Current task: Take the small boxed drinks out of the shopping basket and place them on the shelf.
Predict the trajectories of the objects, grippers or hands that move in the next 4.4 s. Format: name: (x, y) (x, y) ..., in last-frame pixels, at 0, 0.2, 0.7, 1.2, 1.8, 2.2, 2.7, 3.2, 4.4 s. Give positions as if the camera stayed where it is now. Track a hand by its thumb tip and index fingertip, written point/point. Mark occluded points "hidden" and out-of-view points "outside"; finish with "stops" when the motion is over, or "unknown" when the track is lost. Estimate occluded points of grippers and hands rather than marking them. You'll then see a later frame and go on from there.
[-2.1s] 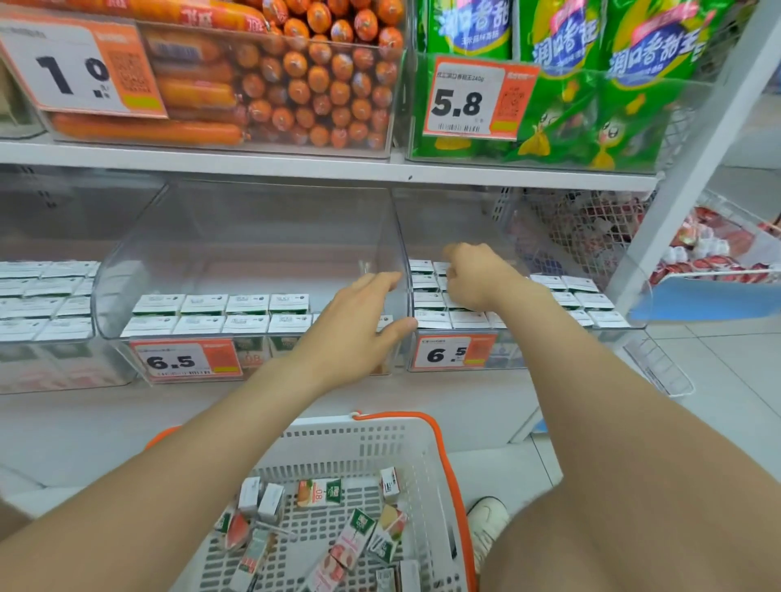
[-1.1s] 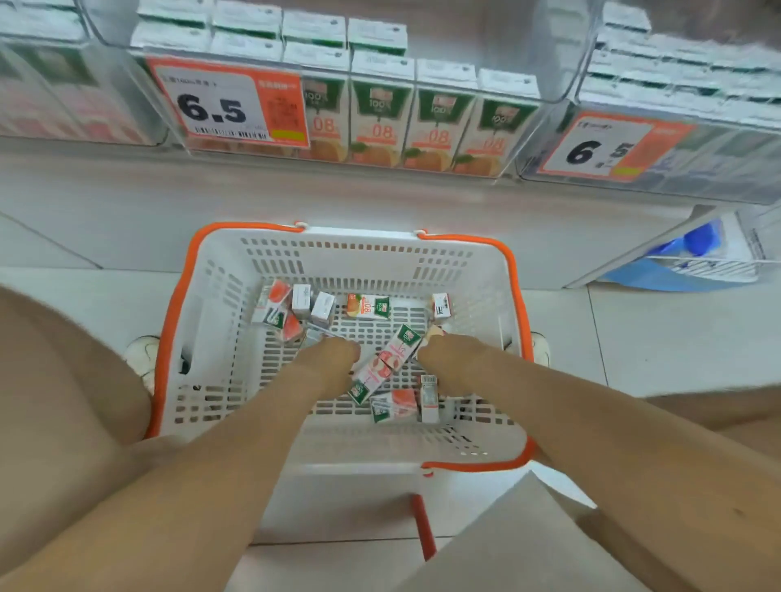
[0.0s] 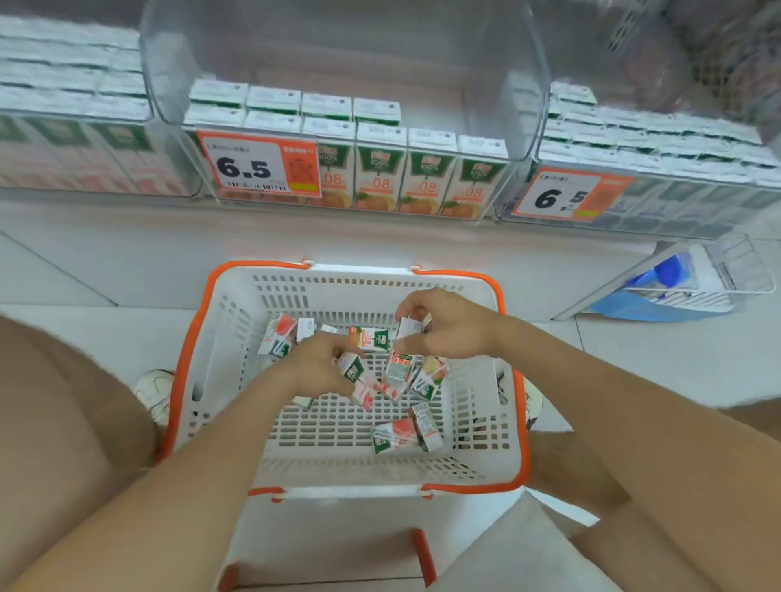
pink peach juice carton: (359, 378) (348, 343) (303, 131) (313, 67) (285, 50) outside outside outside outside
orange juice carton: (402, 354) (402, 321) (380, 112) (433, 86) (428, 104) (426, 115) stops
orange juice carton: (303, 400) (303, 400) (303, 400) (303, 400) (303, 400) (303, 400) (303, 400) (303, 400) (306, 374)
left hand: (352, 392)/(362, 356) (344, 358)/(360, 319) (305, 111)/(310, 63) (312, 40)/outside (260, 67)/outside outside (23, 67)/outside (16, 71)/outside (299, 395)/(292, 386)
right hand: (393, 346)/(394, 316) (388, 288)/(374, 273) (364, 80)/(380, 14) (451, 95)/(439, 69) (290, 24)/outside outside outside outside (382, 391)/(394, 350)

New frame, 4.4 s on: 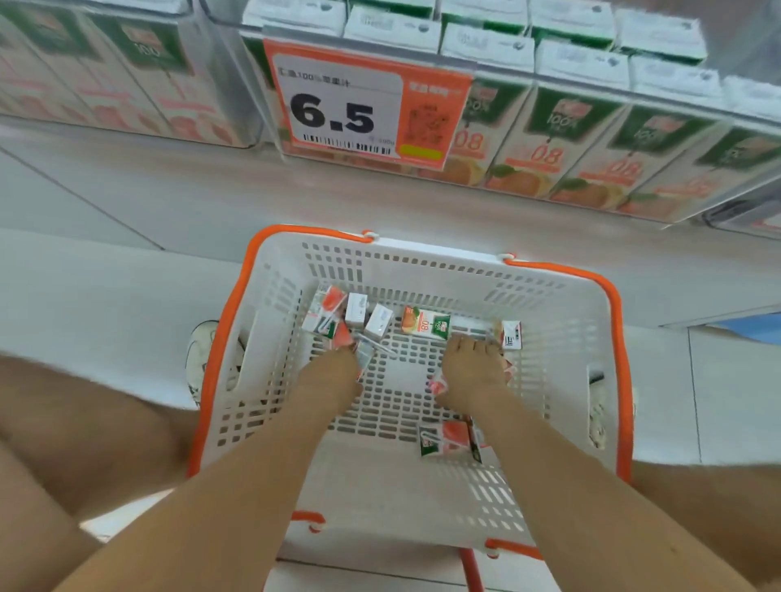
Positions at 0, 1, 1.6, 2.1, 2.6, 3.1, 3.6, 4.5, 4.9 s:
pink peach juice carton: (441, 383) (441, 347) outside outside outside hidden outside outside outside
orange juice carton: (361, 358) (359, 333) outside (732, 69) (741, 64) (750, 58) stops
left hand: (354, 382)/(346, 371) (392, 297)/(354, 316) unknown
right hand: (446, 390)/(463, 343) (424, 308)/(441, 321) unknown

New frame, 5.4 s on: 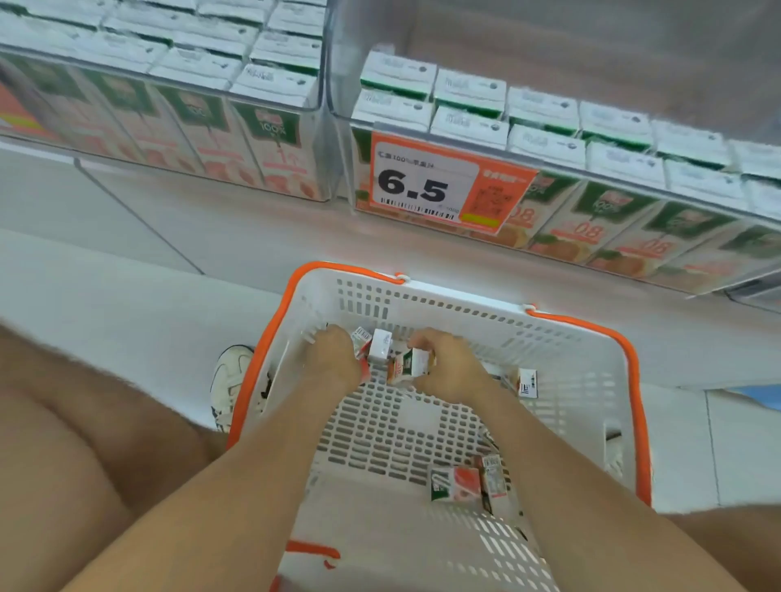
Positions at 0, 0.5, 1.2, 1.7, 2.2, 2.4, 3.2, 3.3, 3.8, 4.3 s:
orange juice carton: (409, 365) (446, 361) (658, 55) (661, 34) outside outside hidden hidden hidden hidden
pink peach juice carton: (359, 342) (368, 361) (512, 176) outside outside outside outside outside outside hidden
left hand: (359, 356)/(336, 342) (368, 340)/(350, 344) (503, 58)/(548, 96) (559, 1)/outside outside outside outside outside (210, 62)/(188, 22) (175, 51)/outside
right hand: (406, 385)/(411, 349) (429, 324)/(409, 319) outside outside outside outside outside outside outside outside

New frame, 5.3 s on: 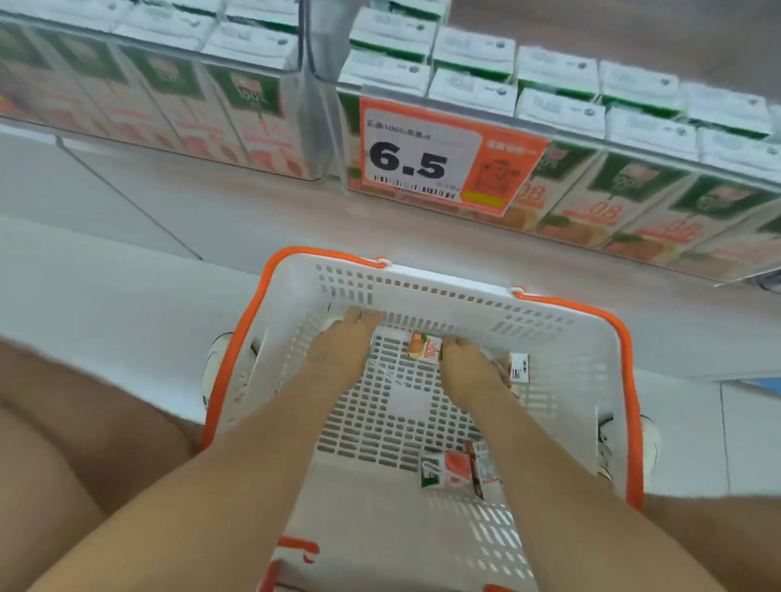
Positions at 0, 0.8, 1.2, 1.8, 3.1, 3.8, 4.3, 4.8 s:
pink peach juice carton: hidden (368, 340) (381, 325) outside outside outside outside outside
orange juice carton: (427, 348) (415, 373) (446, 368) outside hidden hidden (489, 15) (489, 15)
left hand: (354, 349)/(377, 311) (379, 369)/(369, 337) (425, 341)/(395, 305) outside outside (231, 65)/(230, 17) (332, 327)/(317, 299) (385, 443)/(372, 439)
right hand: (464, 372)/(447, 343) (423, 377)/(427, 367) (429, 328)/(442, 341) outside unknown

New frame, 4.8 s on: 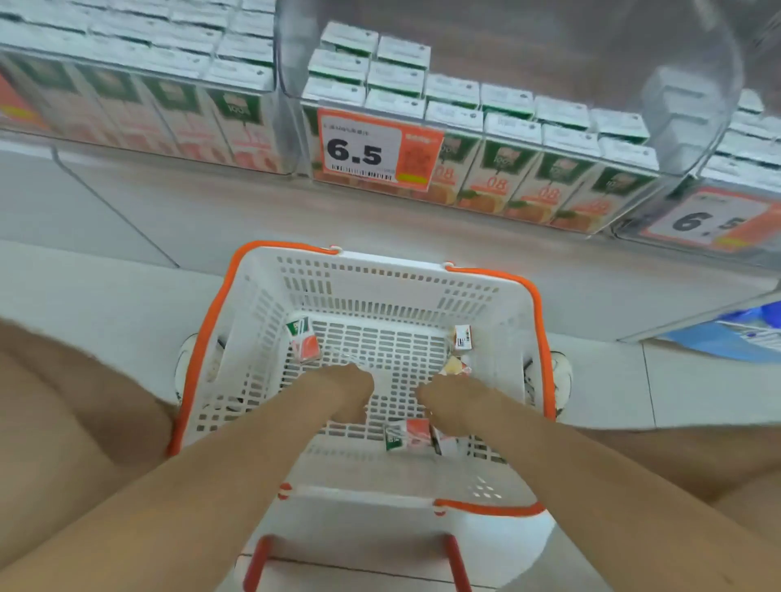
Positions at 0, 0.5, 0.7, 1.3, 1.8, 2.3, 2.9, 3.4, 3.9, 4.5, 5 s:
pink peach juice carton: (408, 435) (416, 439) (417, 444) (383, 357) (427, 229) outside outside outside outside outside outside
orange juice carton: (445, 442) (440, 434) (446, 423) (431, 340) (526, 59) outside (479, 33) hidden hidden hidden hidden
left hand: (360, 410)/(349, 407) (397, 443)/(399, 420) (399, 447)/(402, 421) (390, 346)/(381, 333) (406, 182)/(439, 180) (373, 38)/outside (366, 3)/outside outside outside (84, 0)/outside (64, 1)/outside
right hand: (442, 408)/(432, 405) (444, 432)/(436, 415) (444, 417)/(451, 395) (420, 310)/(416, 299) (499, 20)/(530, 9) outside (508, 32)/outside outside outside outside outside

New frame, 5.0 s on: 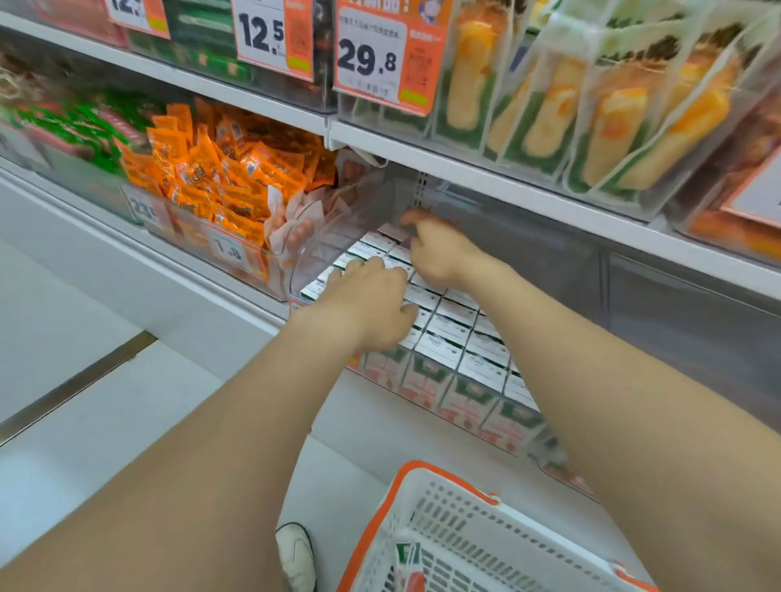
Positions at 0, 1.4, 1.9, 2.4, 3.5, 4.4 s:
pink peach juice carton: (410, 568) hidden outside outside (733, 442) (694, 427)
orange juice carton: hidden hidden outside outside outside (759, 450)
left hand: (413, 305)/(393, 290) outside/(414, 552) outside/(421, 587) outside outside (749, 440)/(756, 386)
right hand: (421, 244)/(406, 227) outside outside outside outside outside/(776, 468)

